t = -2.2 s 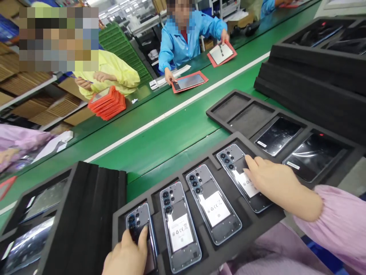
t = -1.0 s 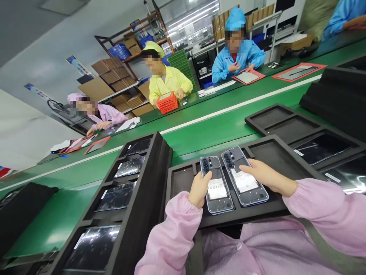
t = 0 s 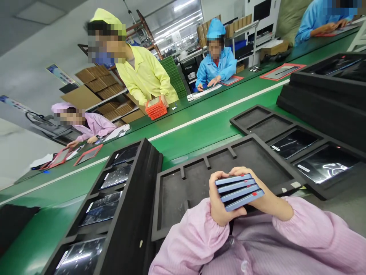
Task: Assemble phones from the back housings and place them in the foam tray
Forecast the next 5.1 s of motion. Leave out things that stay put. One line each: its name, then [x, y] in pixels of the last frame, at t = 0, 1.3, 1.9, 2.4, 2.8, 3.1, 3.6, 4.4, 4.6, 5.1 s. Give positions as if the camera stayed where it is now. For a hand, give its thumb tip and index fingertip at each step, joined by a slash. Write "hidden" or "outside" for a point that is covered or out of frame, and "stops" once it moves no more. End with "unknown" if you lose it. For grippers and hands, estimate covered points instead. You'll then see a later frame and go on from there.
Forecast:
stack of blue phones: [239, 192] [228, 171] [229, 173] [229, 166] [224, 160] [228, 174] [234, 189] [236, 194] stops
left hand: [246, 221]/[223, 173] [214, 147]/[215, 144] [219, 142]/[222, 146] [213, 137]/[219, 141] [231, 187]/[215, 152] [233, 190]/[220, 167] [230, 192]/[228, 182] [231, 193]/[229, 186] [230, 192]/[230, 186] [230, 195]/[231, 183]
right hand: [233, 195]/[234, 175] [226, 172]/[222, 157] [234, 165]/[223, 157] [232, 170]/[224, 175] [220, 170]/[223, 155] [227, 184]/[228, 167] [236, 208]/[233, 183] [238, 212]/[236, 187] [238, 214]/[237, 187] [240, 211]/[237, 187]

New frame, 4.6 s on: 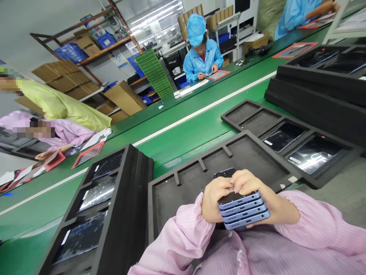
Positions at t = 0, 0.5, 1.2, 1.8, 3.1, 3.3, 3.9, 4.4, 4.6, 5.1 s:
stack of blue phones: [242, 204] [245, 202] [222, 174] [223, 176] [217, 170] [217, 169] [221, 174] [222, 177] [223, 175] [223, 170]
left hand: [233, 201]/[232, 195] [234, 205]/[233, 192] [229, 176]/[230, 183] [207, 163]/[208, 151] [212, 161]/[207, 152] [213, 162]/[207, 151] [216, 166]/[206, 150] [216, 165]/[205, 149] [217, 165]/[205, 149] [218, 164]/[216, 149]
right hand: [248, 232]/[242, 199] [250, 228]/[242, 198] [219, 148]/[218, 141] [214, 153]/[208, 151] [214, 160]/[209, 153] [216, 161]/[209, 152] [216, 165]/[210, 148] [215, 165]/[209, 147] [215, 165]/[210, 145] [245, 190]/[231, 159]

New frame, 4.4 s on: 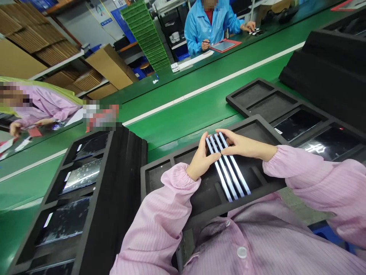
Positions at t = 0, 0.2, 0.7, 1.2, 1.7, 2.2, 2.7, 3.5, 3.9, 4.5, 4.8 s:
stack of blue phones: [228, 167] [229, 166] [235, 167] [239, 167] [237, 173] [228, 152] stops
blue phone with screen film: hidden hidden hidden hidden [262, 155] [256, 148] [197, 171] [196, 176] stops
left hand: [221, 153]/[207, 132] [222, 152]/[207, 132] [223, 152]/[221, 134] [228, 153]/[235, 145] [244, 159]/[245, 161] [268, 184]/[264, 163] [233, 184]/[236, 188] [236, 191]/[240, 193] [232, 189]/[236, 192] stops
right hand: [219, 152]/[213, 131] [220, 152]/[214, 129] [254, 182]/[237, 146] [256, 189]/[238, 152] [284, 157]/[272, 146] [302, 169]/[274, 146] [261, 173]/[249, 176] [256, 178]/[260, 193] [265, 174]/[261, 184] [264, 180]/[262, 195] [261, 181]/[262, 195]

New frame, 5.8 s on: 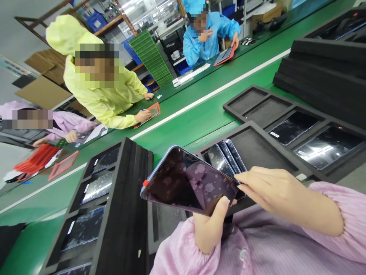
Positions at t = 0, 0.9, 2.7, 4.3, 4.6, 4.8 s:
blue phone with screen film: [189, 183] [194, 201] hidden hidden [208, 174] [207, 176]
yellow sticker sheet: hidden hidden [287, 148] [274, 148] [280, 153] [280, 153]
right hand: [245, 184]/[239, 187] [244, 176]/[245, 190] [312, 181]/[297, 167] [295, 163]/[286, 168] [272, 160]/[271, 177] [245, 175]/[243, 189]

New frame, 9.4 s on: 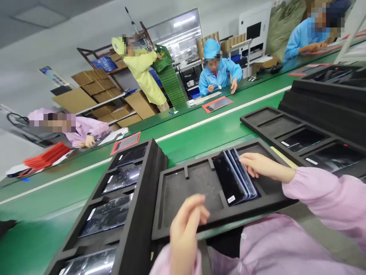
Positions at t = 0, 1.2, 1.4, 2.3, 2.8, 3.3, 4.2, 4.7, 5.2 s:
stack of blue phones: [234, 176] [236, 181] [237, 181] [234, 181] [229, 181] [242, 179] [246, 194] [237, 183] [239, 184]
left hand: [197, 194]/[199, 191] [222, 153]/[221, 151] [224, 155]/[221, 151] [225, 158]/[220, 150] [227, 159]/[219, 150] [246, 179]/[240, 180] [243, 194]/[244, 180] [225, 171]/[231, 171] [227, 173]/[228, 172]
right hand: [239, 161]/[241, 166] [225, 153]/[220, 152] [227, 157]/[220, 152] [227, 162]/[219, 151] [225, 164]/[218, 150] [232, 164]/[226, 147] [248, 165]/[246, 175] [238, 170]/[239, 174] [237, 164]/[242, 167]

